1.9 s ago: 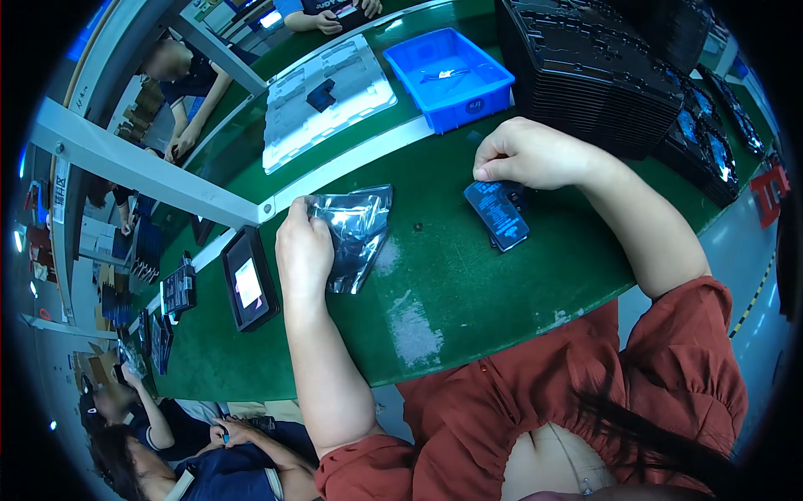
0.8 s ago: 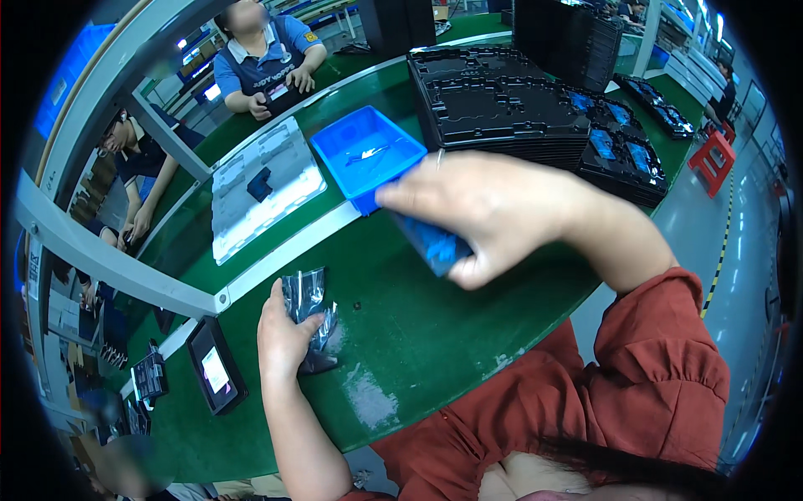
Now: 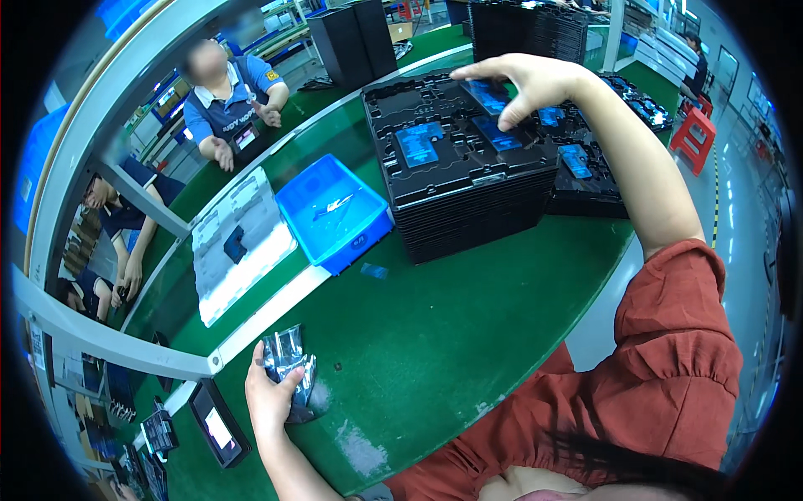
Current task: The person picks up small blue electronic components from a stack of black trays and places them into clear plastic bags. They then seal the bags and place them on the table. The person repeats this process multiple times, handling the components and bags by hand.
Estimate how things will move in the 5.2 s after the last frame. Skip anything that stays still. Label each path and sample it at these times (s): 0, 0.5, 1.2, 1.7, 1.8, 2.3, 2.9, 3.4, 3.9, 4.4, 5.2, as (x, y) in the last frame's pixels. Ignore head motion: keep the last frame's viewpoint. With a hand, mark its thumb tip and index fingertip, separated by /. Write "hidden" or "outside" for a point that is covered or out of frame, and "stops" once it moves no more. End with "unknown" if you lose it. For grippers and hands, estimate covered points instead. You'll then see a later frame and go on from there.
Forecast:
blue and black battery: (487, 95) (438, 78) (396, 101) (388, 96) (393, 83) (550, 91) (544, 105) (553, 117) hidden hidden hidden
blue and black battery: hidden (454, 87) (454, 86) (445, 64) (453, 53) (592, 88) (587, 112) (599, 123) hidden hidden hidden
large black molded tray: (457, 135) (457, 135) (453, 129) (452, 111) (461, 104) (598, 123) (583, 142) (585, 160) stops
left hand: (299, 373)/(260, 346) (299, 374)/(263, 348) (295, 369)/(263, 344) (287, 360)/(258, 336) (284, 359)/(256, 336) (286, 358)/(258, 335) (281, 361)/(256, 334) (291, 357)/(259, 332) (250, 353)/(227, 336) (194, 461)/(182, 450) (222, 459)/(213, 454)
right hand: (507, 130)/(456, 71) (440, 95)/(406, 62) (508, 123)/(518, 108) (502, 84)/(501, 64) (513, 79)/(511, 60) (635, 124)/(630, 110) (623, 157)/(622, 137) (630, 145)/(631, 120) (434, 462)/(391, 462) stops

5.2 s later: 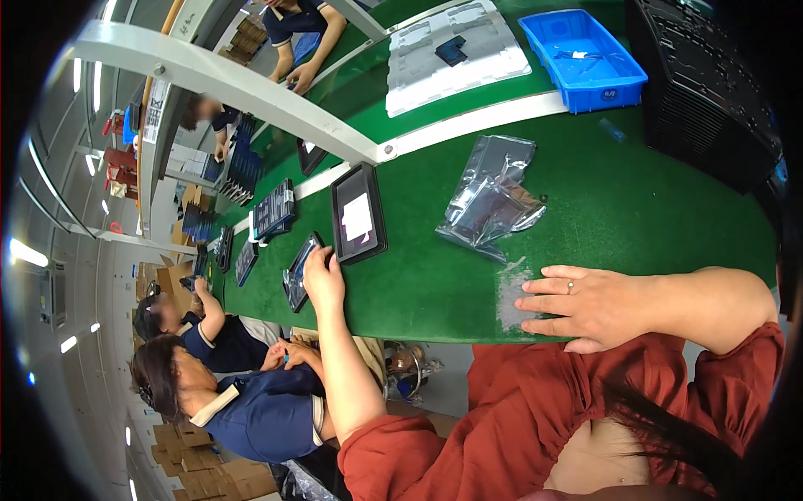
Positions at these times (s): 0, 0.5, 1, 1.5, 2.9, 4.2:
small black tray: (301, 272) (314, 265) (302, 237) (351, 200) (363, 213) (363, 213)
silvery antistatic bag: (300, 272) (312, 265) (302, 237) (349, 198) (572, 187) (575, 265)
blue and black battery: hidden hidden hidden hidden (570, 198) (575, 268)
left hand: (332, 256)/(326, 248) (300, 300)/(299, 294) (320, 250)/(292, 246) (377, 214)/(340, 206) (539, 229)/(541, 226) (580, 217)/(578, 215)

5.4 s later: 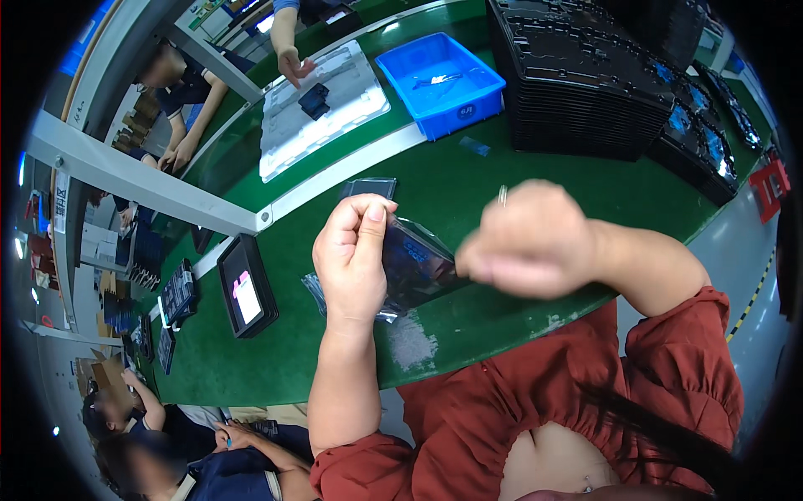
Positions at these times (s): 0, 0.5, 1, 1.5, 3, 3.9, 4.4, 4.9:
silvery antistatic bag: (412, 261) (419, 257) (430, 257) (464, 207) (400, 315) (399, 294) stops
blue and black battery: (414, 257) (425, 247) (434, 252) (453, 185) (509, 211) (514, 207) hidden hidden
small black tray: hidden hidden hidden hidden (205, 360) (205, 360) (218, 348) (211, 357)
left hand: (376, 205)/(388, 208) (385, 208)/(388, 204) (409, 216)/(409, 211) (437, 220)/(420, 193) (394, 331)/(366, 269) (376, 259)/(332, 219) (209, 344)/(195, 316) (227, 334)/(215, 321)
right hand: (480, 266)/(479, 265) (425, 124)/(412, 111) (453, 235)/(454, 229) (473, 145)/(465, 149) (498, 200)/(499, 182) (498, 205)/(492, 188) (497, 212)/(490, 194) (501, 216)/(492, 199)

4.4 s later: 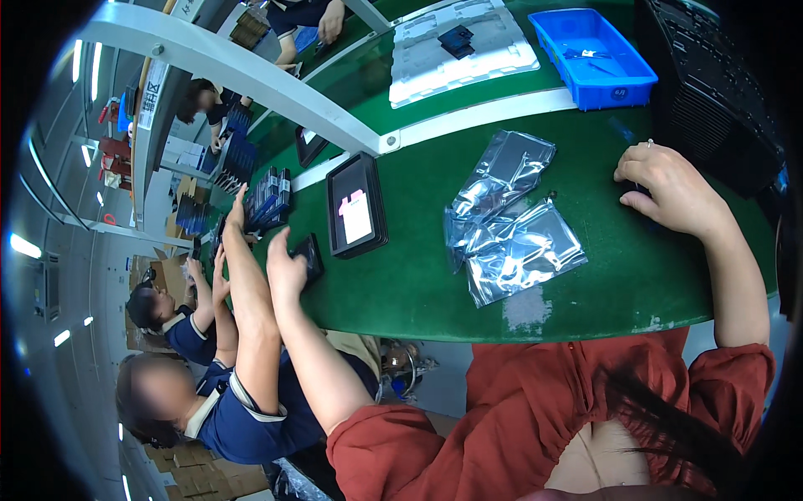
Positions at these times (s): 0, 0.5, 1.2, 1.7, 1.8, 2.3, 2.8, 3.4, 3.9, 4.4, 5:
small black tray: (305, 263) (293, 271) (289, 239) (353, 186) (352, 186) (356, 184) (359, 202) stops
silvery antistatic bag: hidden hidden (290, 251) (351, 192) (350, 194) (353, 186) (349, 198) (353, 148) (607, 134) (589, 224) (591, 277)
blue and black battery: hidden hidden hidden hidden hidden hidden hidden hidden (605, 131) (583, 221) (587, 280)
left hand: (294, 258)/(286, 227) (315, 251)/(304, 237) (307, 249)/(276, 249) (367, 198)/(329, 189) (366, 200)/(327, 193) (369, 188)/(329, 188) (344, 195)/(328, 193) (300, 150)/(302, 151) (522, 111)/(512, 97) (578, 183)/(577, 170) (604, 233)/(595, 236)
right hand: (630, 199)/(628, 180) (633, 205)/(629, 185) (629, 206)/(626, 188) (627, 211)/(627, 195) (625, 211)/(627, 195) (623, 215)/(626, 198) (621, 223)/(622, 205) (610, 213)/(608, 194) (624, 178)/(611, 178) (591, 241)/(604, 248) (615, 251)/(626, 242)

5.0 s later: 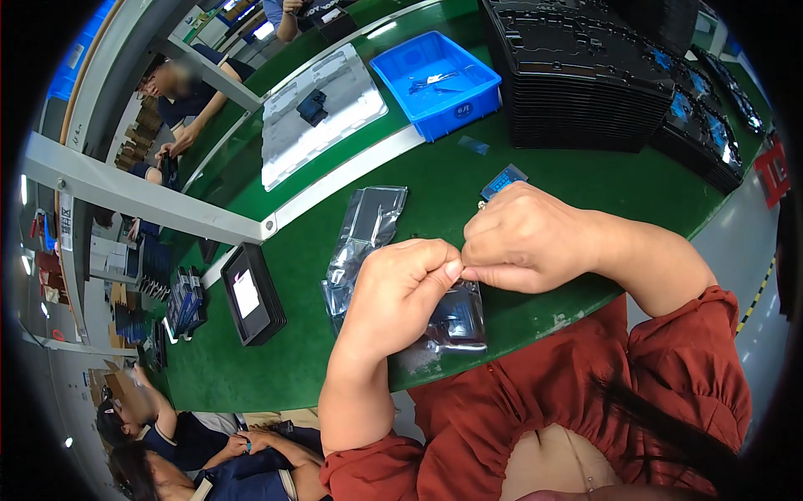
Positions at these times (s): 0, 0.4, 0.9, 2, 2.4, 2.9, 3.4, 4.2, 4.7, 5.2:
silvery antistatic bag: (449, 316) (375, 243) (401, 232) (442, 230) (444, 238) (426, 214) (445, 227) (451, 224) (452, 223) (448, 239)
blue and black battery: (454, 316) (375, 242) (401, 230) (444, 225) (445, 233) (427, 197) (436, 204) (444, 204) (448, 205) (440, 229)
left hand: (458, 266)/(453, 270) (339, 200)/(352, 209) (359, 193)/(368, 196) (428, 234)/(421, 231) (428, 232)/(420, 227) (408, 214)/(388, 190) (420, 230)/(411, 197) (431, 231)/(418, 178) (442, 233)/(418, 178) (409, 214)/(413, 212)
right hand: (472, 280)/(486, 265) (499, 394)/(516, 379) (419, 107)/(407, 92) (442, 196)/(451, 200) (447, 206)/(440, 201) (444, 191)/(452, 189) (446, 189)/(445, 190) (448, 182)/(454, 187) (453, 184)/(459, 189) (453, 220)/(454, 207)

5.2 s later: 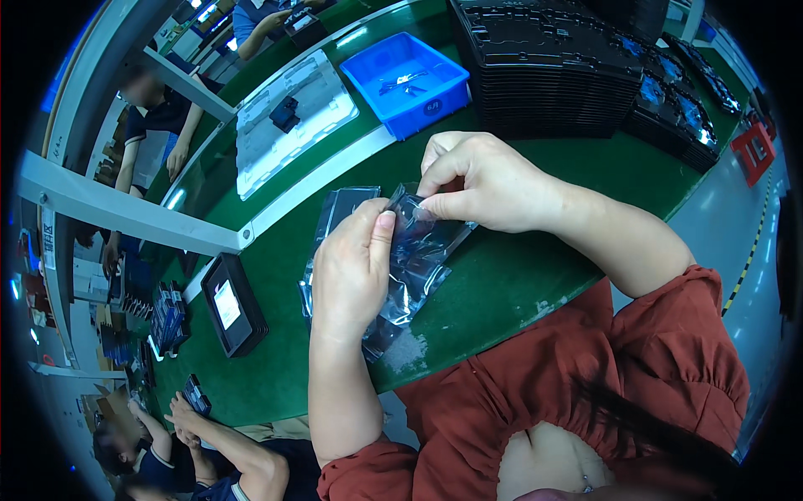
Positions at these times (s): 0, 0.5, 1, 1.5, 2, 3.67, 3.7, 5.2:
silvery antistatic bag: (424, 232) (413, 230) (404, 229) (411, 241) (404, 258) (365, 265) (364, 271) (342, 280)
blue and black battery: (415, 223) (405, 223) (404, 222) (408, 224) (398, 235) (483, 188) (488, 193) hidden
left hand: (384, 209)/(388, 208) (372, 201)/(378, 219) (365, 200)/(371, 214) (404, 213)/(399, 181) (377, 227)/(372, 218) (346, 230)/(349, 217) (338, 231)/(344, 223) (227, 354)/(204, 358)
right hand: (428, 212)/(429, 200) (419, 215)/(430, 219) (436, 227)/(454, 216) (412, 227)/(438, 213) (413, 238)/(428, 222) (457, 144)/(459, 154) (465, 157)/(468, 164) (458, 220)/(455, 209)

